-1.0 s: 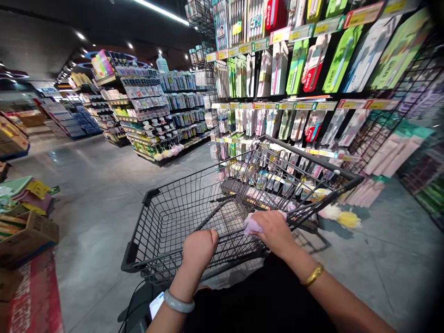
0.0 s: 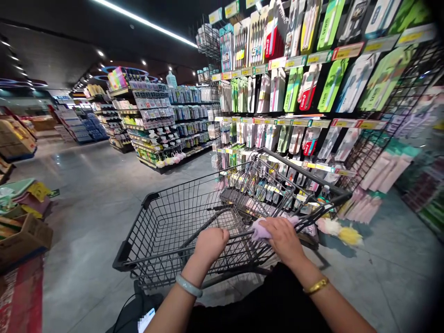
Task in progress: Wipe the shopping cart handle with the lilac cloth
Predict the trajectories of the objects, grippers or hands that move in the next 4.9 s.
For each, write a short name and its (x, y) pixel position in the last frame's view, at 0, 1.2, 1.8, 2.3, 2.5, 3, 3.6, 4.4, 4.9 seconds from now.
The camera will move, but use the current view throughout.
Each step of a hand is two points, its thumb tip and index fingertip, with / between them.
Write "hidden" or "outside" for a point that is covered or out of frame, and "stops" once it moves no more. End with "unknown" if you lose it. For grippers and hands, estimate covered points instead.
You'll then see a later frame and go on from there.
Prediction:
lilac cloth: (262, 229) (264, 247) (280, 251) (312, 286) (369, 256) (379, 294) (408, 290) (352, 288) (354, 295)
black wire shopping cart: (221, 220) (224, 221) (223, 231) (226, 233) (226, 233) (232, 236) (246, 243) (249, 234) (254, 235)
left hand: (225, 230)/(219, 241) (259, 227)/(248, 239) (252, 236)/(241, 247) (291, 249)/(283, 247) (293, 257)/(280, 258) (281, 267)/(274, 272) outside/(346, 281) (318, 325)/(305, 327) outside
right hand: (269, 235)/(258, 223) (274, 249)/(262, 238) (307, 259)/(288, 241) (317, 289)/(299, 279) (381, 278)/(365, 251) (388, 298)/(367, 280) (418, 294)/(399, 277) (363, 292)/(343, 273) (360, 288)/(344, 279)

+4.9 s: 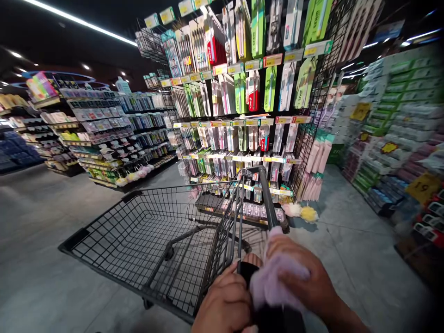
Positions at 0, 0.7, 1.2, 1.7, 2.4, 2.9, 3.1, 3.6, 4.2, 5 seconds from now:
lilac cloth: (275, 280) (279, 294) (265, 275) (259, 294) (253, 255) (257, 236) (260, 268) (250, 277) (259, 275) (262, 261)
black wire shopping cart: (194, 246) (200, 245) (195, 244) (191, 243) (189, 242) (190, 242) (192, 241) (194, 237) (190, 234) (185, 236)
left hand: outside (258, 327)/(250, 332) (259, 327)/(253, 324) (260, 319)/outside (262, 323)/outside outside (255, 322)/outside (245, 310)/outside (257, 304)/(244, 323) (208, 286)/(205, 255)
right hand: (277, 272)/(270, 267) (268, 288)/(255, 261) (265, 309)/(261, 298) (265, 327)/(265, 325) (249, 252)/(248, 251) (258, 227)/(253, 227) (253, 260)/(253, 266) (254, 296)/(255, 300) (261, 315)/(262, 311) (269, 293)/(271, 297)

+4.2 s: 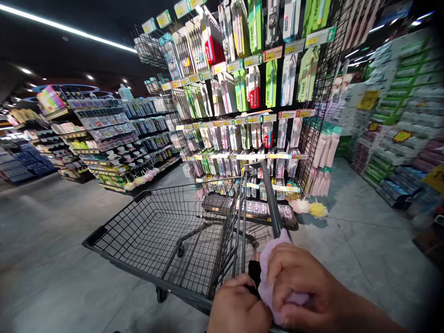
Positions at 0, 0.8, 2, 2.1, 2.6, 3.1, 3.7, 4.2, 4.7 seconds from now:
lilac cloth: (272, 276) (274, 262) (286, 227) (287, 228) (254, 239) (251, 263) (236, 239) (237, 250) (223, 254)
black wire shopping cart: (198, 236) (194, 238) (189, 239) (192, 238) (207, 237) (210, 237) (212, 234) (218, 229) (219, 227)
left hand: (271, 306)/(259, 325) (220, 287)/(215, 256) (256, 248)/(247, 250) unknown
right hand: (277, 318)/(277, 313) (283, 295)/(285, 298) (241, 239)/(247, 229) (250, 242)/(251, 238) (250, 230)/(242, 221) (239, 225)/(237, 225) (246, 214)/(244, 218) (243, 227)/(247, 233) (237, 234)/(244, 238)

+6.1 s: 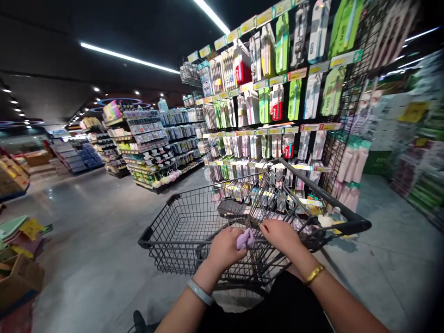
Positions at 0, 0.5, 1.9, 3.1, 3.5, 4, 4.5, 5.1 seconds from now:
lilac cloth: (245, 240) (250, 237) (271, 252) (229, 257) (240, 258) (233, 260) (237, 260) (228, 259)
black wire shopping cart: (238, 225) (230, 221) (250, 234) (257, 232) (257, 232) (256, 233) (253, 232) (251, 233)
left hand: (245, 249)/(243, 239) (248, 246)/(245, 238) (269, 265)/(266, 251) (231, 262)/(233, 249) (238, 266)/(245, 251) (229, 269)/(238, 254) (233, 267)/(241, 252) (227, 265)/(233, 252)
right hand: (262, 225)/(266, 230) (266, 223)/(270, 230) (273, 234)/(280, 242) (264, 237)/(269, 245) (262, 248)/(267, 253) stops

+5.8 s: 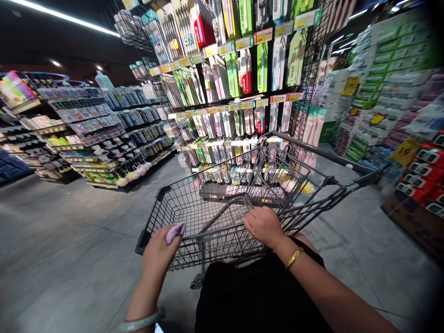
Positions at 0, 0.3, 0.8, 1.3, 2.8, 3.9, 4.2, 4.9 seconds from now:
lilac cloth: (176, 232) (191, 238) (179, 236) (181, 239) (190, 239) (212, 243) (214, 241) (222, 222)
black wire shopping cart: (237, 205) (235, 206) (237, 205) (233, 206) (234, 206) (231, 204) (230, 203) (227, 206)
left hand: (178, 235)/(179, 226) (189, 241)/(192, 232) (179, 243)/(183, 232) (184, 246)/(184, 245) (206, 229)/(214, 223) (197, 220)/(196, 218) (198, 220)/(197, 222) (201, 216)/(203, 212)
right hand: (244, 219)/(250, 223) (246, 218)/(252, 223) (197, 243)/(208, 238) (200, 249)/(210, 239) (197, 237)/(202, 218) (209, 239)/(205, 236) (203, 246)/(209, 245) (224, 225)/(220, 224)

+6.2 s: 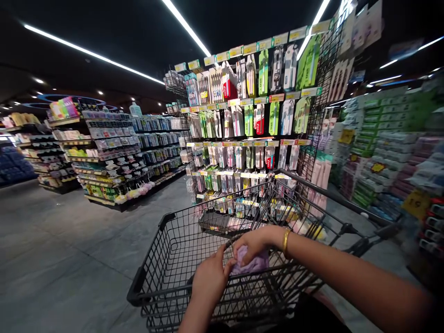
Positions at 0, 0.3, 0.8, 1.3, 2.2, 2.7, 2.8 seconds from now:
lilac cloth: (250, 262) (242, 266) (264, 266) (271, 260) (261, 272) (257, 272) (262, 275)
black wire shopping cart: (243, 245) (245, 246) (246, 247) (249, 246) stops
left hand: (232, 258)/(225, 246) (231, 260)/(225, 246) (238, 264)/(232, 250) (252, 280)/(242, 255) (251, 280)/(246, 262) (250, 279)/(245, 266) (250, 279)/(245, 268)
right hand: (244, 271)/(237, 263) (243, 277)/(234, 272) (270, 276)/(260, 264) (278, 272)/(268, 263) (267, 276)/(255, 254) (264, 273)/(256, 270) (274, 276)/(262, 272)

